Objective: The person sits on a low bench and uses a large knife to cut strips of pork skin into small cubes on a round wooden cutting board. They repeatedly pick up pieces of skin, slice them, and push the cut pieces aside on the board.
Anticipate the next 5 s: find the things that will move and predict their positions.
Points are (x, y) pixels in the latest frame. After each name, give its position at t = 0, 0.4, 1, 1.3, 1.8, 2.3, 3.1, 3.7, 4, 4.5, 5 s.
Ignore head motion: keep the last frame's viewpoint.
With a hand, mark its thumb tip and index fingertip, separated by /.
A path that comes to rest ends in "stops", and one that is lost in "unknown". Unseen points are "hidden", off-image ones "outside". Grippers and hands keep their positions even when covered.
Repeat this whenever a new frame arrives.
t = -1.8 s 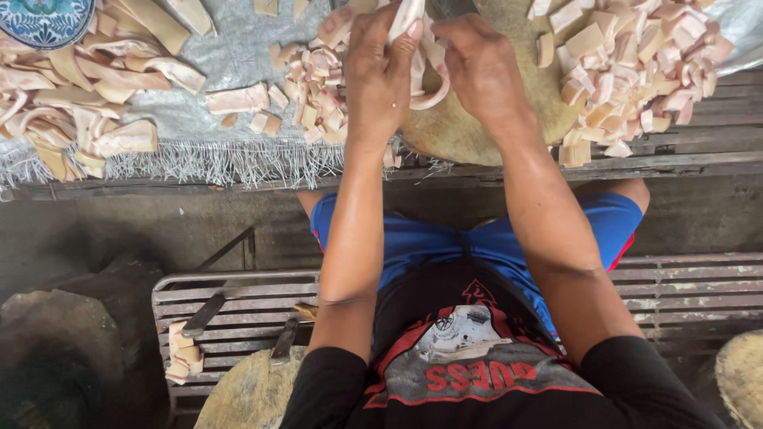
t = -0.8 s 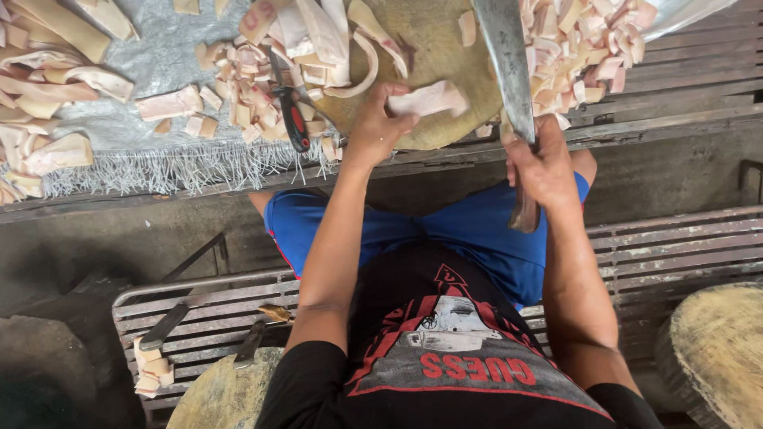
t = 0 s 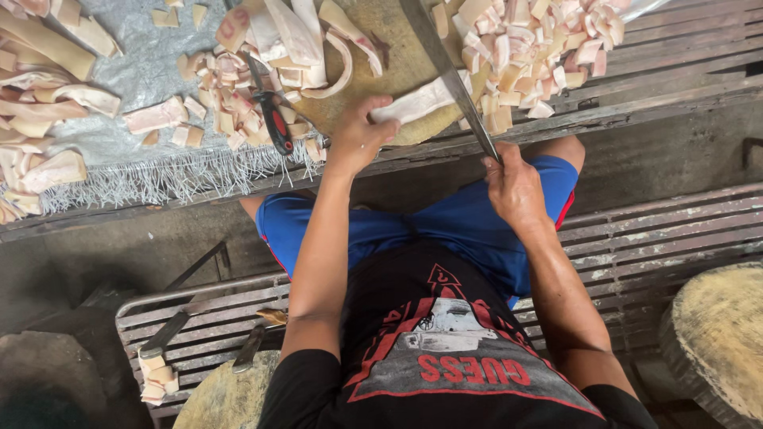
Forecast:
large long-bladed knife: (453, 81) (569, 87) (529, 84) (487, 70) (485, 76) (463, 85) (463, 87) (507, 98) (430, 112) (464, 70) (516, 55)
pork skin strip with pink tip: (352, 32) (352, 32) (352, 32) (352, 32) (352, 32) (352, 32) (352, 32) (352, 32) (352, 32) (367, 5) (399, 51)
left hand: (397, 124)/(389, 101) (394, 140)/(388, 107) (395, 128)/(390, 100) (396, 130)/(393, 107) (403, 124)/(400, 101) (411, 124)/(408, 96) (405, 132)/(401, 109) (418, 122)/(412, 105) (405, 118)/(396, 100) (389, 68)/(360, 47) unknown
right hand: (487, 160)/(496, 144) (544, 175)/(583, 146) (522, 177)/(542, 148) (515, 180)/(525, 145) (508, 184)/(522, 150) (499, 190)/(503, 151) (505, 191)/(512, 158) (521, 201)/(538, 169) (482, 203)/(483, 169) (505, 155)/(506, 119) (522, 121)/(540, 79)

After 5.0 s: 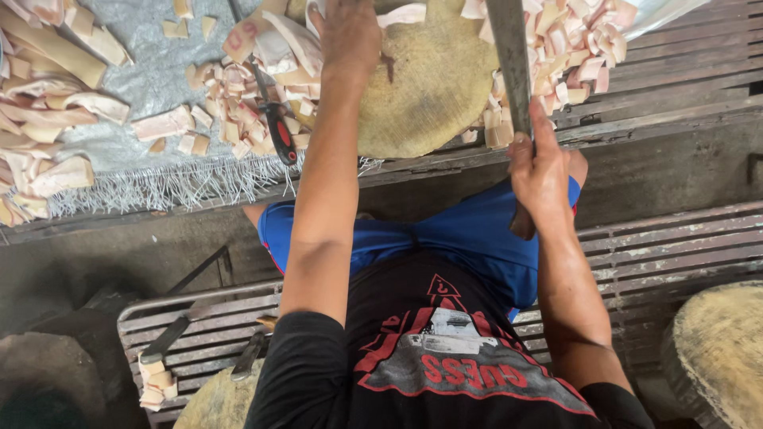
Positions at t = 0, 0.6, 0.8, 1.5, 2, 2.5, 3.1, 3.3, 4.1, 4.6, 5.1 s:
large long-bladed knife: (515, 77) (493, 95) (517, 100) (561, 111) (525, 100) (468, 110) (481, 109) (494, 98) (461, 106) (436, 114) (431, 123)
pork skin strip with pink tip: (402, 73) (437, 117) (440, 113) (448, 103) (448, 103) (445, 106) hidden hidden hidden hidden hidden
long narrow pork skin strip: (348, 93) (348, 93) (348, 93) (348, 93) (348, 93) (348, 93) (397, 97) (430, 118) (422, 123) (419, 124) (413, 129)
right hand: (522, 140)/(538, 100) (513, 185)/(525, 150) (528, 192)/(545, 159) (542, 200)/(565, 171) (528, 203)/(544, 169) (506, 207)/(519, 175) (510, 210)/(517, 176) (521, 198)/(531, 163) (501, 202)/(511, 175) (489, 212)/(489, 178) (486, 216)/(487, 183)

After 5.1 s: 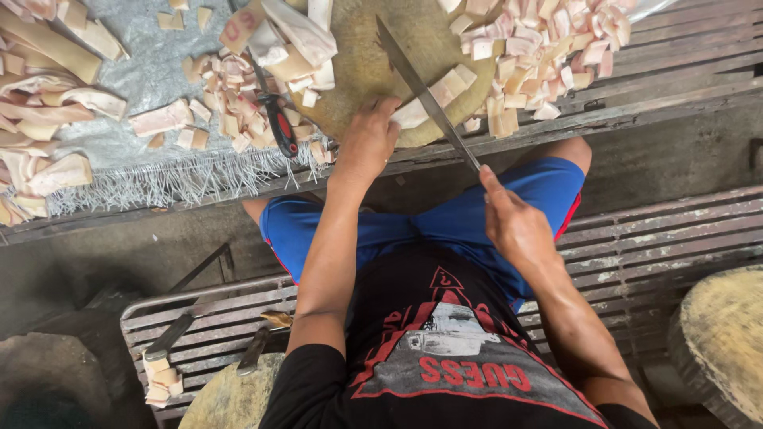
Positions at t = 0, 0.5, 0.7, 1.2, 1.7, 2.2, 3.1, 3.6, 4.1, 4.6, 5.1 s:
large long-bladed knife: (430, 105) (426, 96) (451, 95) (425, 132) (479, 72) (519, 70) (529, 76) (529, 74) (494, 69) (473, 80) (500, 79)
white pork skin strip: (320, 13) (320, 13) (320, 13) (323, 13) (386, 16) (426, 92) (421, 97) (422, 98) (430, 95) (438, 91) (435, 97)
left hand: (396, 124)/(397, 101) (395, 119)/(393, 105) (384, 116)/(382, 100) (326, 42)/(310, 12) (383, 46)/(370, 24) (410, 117)/(406, 82) (396, 110)/(397, 93) (403, 107)/(404, 91) (414, 103)/(412, 84) (431, 100)/(424, 81) (417, 106)/(411, 91)
right hand: (488, 200)/(489, 167) (485, 205)/(485, 173) (491, 209)/(498, 174) (493, 214)/(488, 180) (508, 164)/(515, 127) (529, 171)/(549, 135) (532, 179)/(550, 148) (526, 182)/(546, 148) (513, 181)/(529, 149) (506, 183)/(518, 153) (516, 192)/(529, 160)

